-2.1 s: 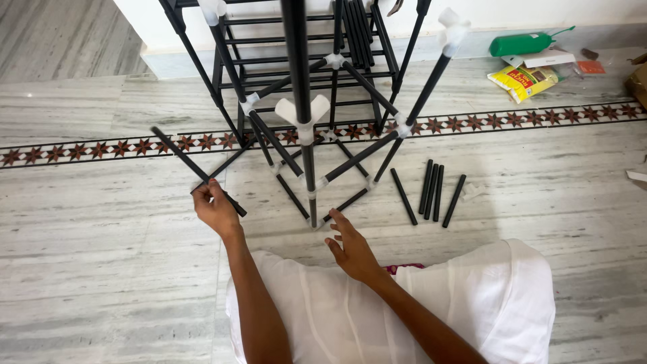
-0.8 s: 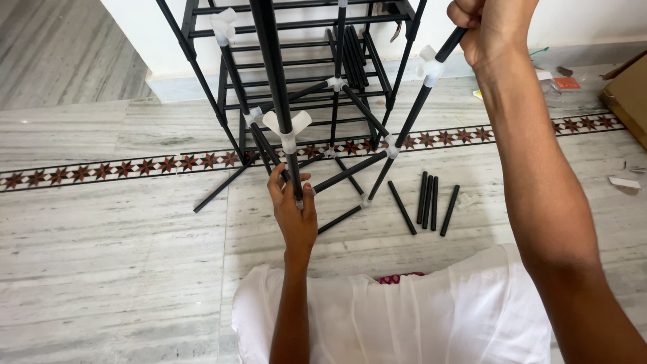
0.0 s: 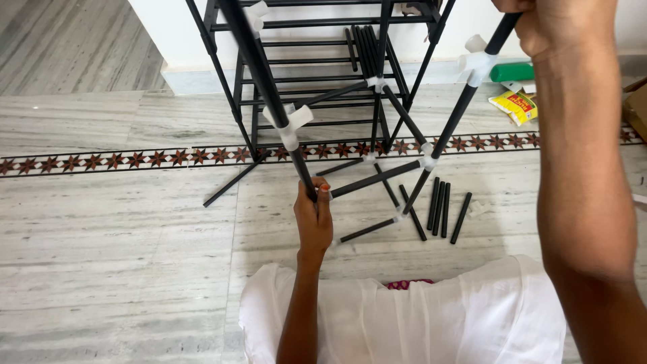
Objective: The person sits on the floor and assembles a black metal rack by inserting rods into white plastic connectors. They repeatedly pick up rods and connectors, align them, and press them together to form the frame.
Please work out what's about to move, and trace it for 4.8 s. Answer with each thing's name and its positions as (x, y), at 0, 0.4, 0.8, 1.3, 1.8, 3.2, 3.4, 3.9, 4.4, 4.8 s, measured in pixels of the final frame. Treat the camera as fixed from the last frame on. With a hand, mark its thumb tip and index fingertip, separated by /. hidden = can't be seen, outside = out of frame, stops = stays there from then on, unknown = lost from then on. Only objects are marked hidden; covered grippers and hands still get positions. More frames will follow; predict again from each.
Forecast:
partly assembled black rod frame with white connectors: (354, 162) (356, 171) (360, 167) (360, 167) (368, 166) (374, 171) (376, 180) (351, 180) (345, 167) (356, 164)
long black rod: (511, 18) (531, 31) (556, 46) (549, 50) (555, 45) (576, 57) (390, 31) (341, 56) (367, 225) (373, 265)
long black rod: (253, 56) (319, 57) (329, 49) (329, 49) (329, 49) (329, 49) (329, 49) (254, 56) (334, 233) (350, 268)
white plastic connector: (475, 61) (490, 75) (509, 93) (496, 105) (498, 111) (474, 115) (474, 122) stops
left hand: (324, 184)/(327, 183) (326, 188)/(328, 177) (331, 187)/(299, 174) (328, 201)/(304, 196) (491, 121)/(472, 114) (462, 133)/(453, 131) (404, 199)/(384, 182) (292, 151)/(279, 116) (294, 144)/(289, 118) (241, 213)/(236, 209)

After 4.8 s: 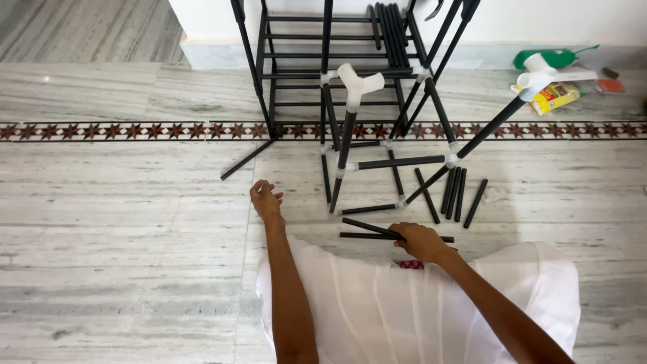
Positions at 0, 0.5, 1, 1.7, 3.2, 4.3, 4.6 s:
partly assembled black rod frame with white connectors: (384, 136) (387, 145) (297, 149) (311, 143) (325, 146) (330, 143) (336, 144)
long black rod: (396, 238) (369, 219) stops
long black rod: (384, 232) (311, 251) stops
white plastic connector: (536, 76) (542, 82) (385, 94) (404, 125) (443, 133) hidden hidden
left hand: (268, 183)/(263, 179) (335, 187)/(337, 174) (252, 176)/(253, 174) (256, 181)/(260, 183) (266, 176)/(267, 174) (268, 174)/(275, 176) (266, 174)/(271, 178)
right hand: (395, 246)/(391, 234) (440, 200)/(444, 195) (396, 173)/(386, 165) (405, 38)/(415, 34) (375, 46)/(381, 49) (385, 84)/(390, 81) (393, 91)/(396, 88)

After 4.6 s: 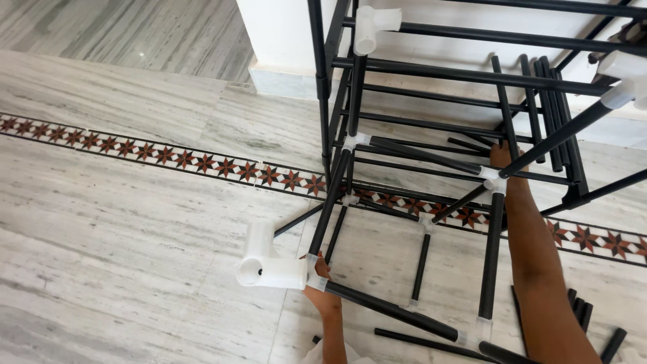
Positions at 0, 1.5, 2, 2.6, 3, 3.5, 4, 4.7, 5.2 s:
partly assembled black rod frame with white connectors: (409, 227) (458, 222) (458, 222) (458, 222) (458, 218) (479, 242) (508, 264) (493, 255) (493, 295)
long black rod: (435, 345) (452, 344) (334, 334) (297, 260) (309, 268) stops
short black rod: (470, 146) (534, 306) (530, 309) (533, 306) (530, 312) (614, 341) outside hidden hidden
short black rod: (470, 153) outside outside outside stops
left hand: (315, 256)/(321, 262) (390, 344)/(393, 335) (271, 325)/(282, 324) (281, 308)/(269, 301) (417, 319)/(399, 282) outside outside outside outside
right hand: (496, 152)/(502, 149) (541, 346)/(548, 326) (539, 348)/(544, 333) (535, 342)/(544, 333) (540, 335)/(548, 339) outside outside unknown

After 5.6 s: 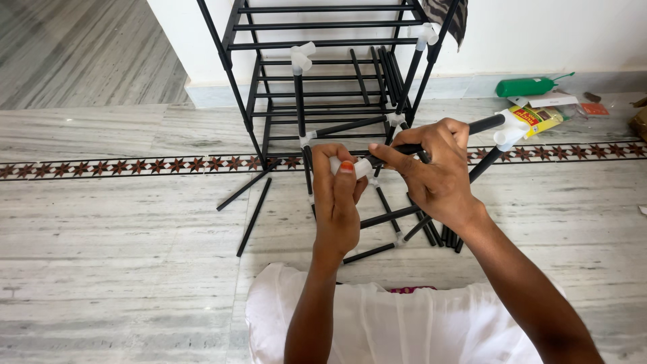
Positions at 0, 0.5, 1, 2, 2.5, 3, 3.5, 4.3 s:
partly assembled black rod frame with white connectors: (364, 182) (393, 189) (395, 191) (391, 182) (378, 174) (376, 173) (381, 175) (388, 166)
short black rod: (435, 142) (437, 148) (448, 159) (429, 144) (402, 135) (402, 150) (402, 150) (391, 156)
white plastic connector: (511, 129) (540, 180) (551, 188) (501, 156) (464, 144) (461, 139) (465, 144) (445, 158)
left hand: (344, 164)/(349, 161) (340, 168)/(361, 177) (361, 154)/(357, 176) (354, 147)/(354, 142) (488, 121)/(478, 112) (477, 149)/(486, 135) (468, 151)/(481, 132) (375, 111)/(363, 100)
right hand: (395, 155)/(373, 148) (384, 170)/(388, 167) (395, 163)/(385, 161) (510, 155)/(537, 132) (487, 137)/(501, 129) (486, 146)/(497, 127) (487, 140)/(500, 126) (496, 148)/(494, 144)

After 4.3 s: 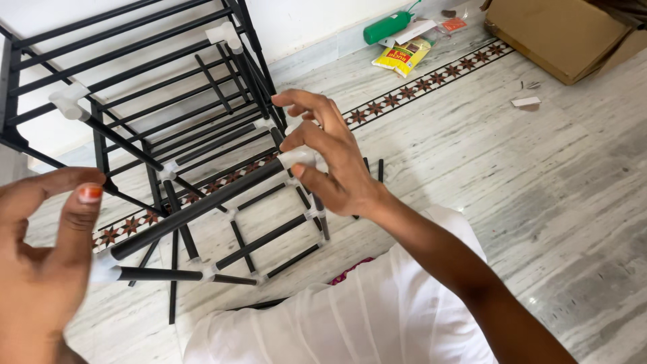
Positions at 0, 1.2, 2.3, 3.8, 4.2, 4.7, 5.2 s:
partly assembled black rod frame with white connectors: (238, 197) (225, 232) (228, 192) (242, 217) (236, 225) (238, 221) (249, 223)
short black rod: (199, 208) (240, 212) (175, 182) (114, 158) (90, 153) (100, 152) (107, 148)
short black rod: (317, 225) (317, 225) (345, 193) (476, 142) (298, 176) (254, 204) (259, 210)
white plastic connector: (300, 159) (321, 151) (281, 167) (96, 99) (79, 103) (88, 96) (118, 94)
left hand: (122, 187)/(113, 173) (109, 228)/(172, 221) (173, 259)/(144, 255) (174, 311)/(140, 291) (107, 233)/(151, 210) (123, 220)/(168, 211) (143, 213)/(171, 220)
right hand: (292, 163)/(295, 154) (293, 143)/(249, 140) (355, 222)/(353, 214) (440, 162)/(442, 138) (339, 201)/(306, 179) (286, 215)/(242, 200) (309, 215)/(252, 212)

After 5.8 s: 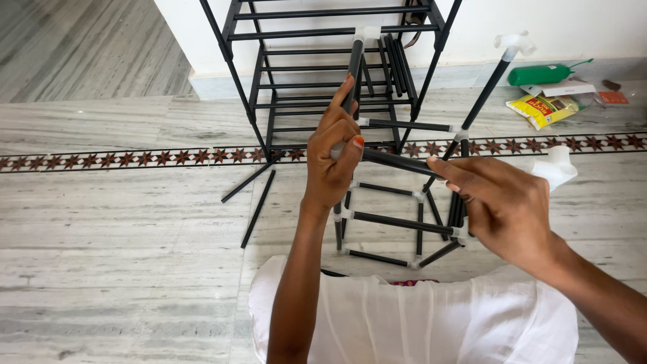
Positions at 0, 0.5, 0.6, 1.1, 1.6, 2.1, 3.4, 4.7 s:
partly assembled black rod frame with white connectors: (404, 180) (405, 180) (403, 180) (401, 180) (418, 180) (431, 178) (448, 174) (440, 185)
short black rod: (353, 76) (358, 76) (355, 76) (354, 73) (401, 65) stops
short black rod: (425, 169) (431, 167) (429, 168) (421, 158) (433, 167) (431, 160) (446, 156) (444, 175)
white plastic connector: (366, 34) (376, 34) (373, 34) (374, 33) (384, 32) (384, 32) (384, 32) (399, 36)
left hand: (363, 132)/(358, 153) (356, 125)/(357, 149) (356, 124)/(357, 148) (356, 127)/(357, 149) (407, 147)/(423, 130) (515, 179)/(515, 160) (437, 111)/(428, 100) (392, 144)/(404, 151)
right hand: (475, 187)/(437, 162) (460, 173)/(434, 159) (452, 176)/(427, 157) (447, 173)/(434, 155) (519, 180)/(518, 163) (507, 174)/(518, 168) (599, 176)/(572, 127) (634, 284)/(546, 148)

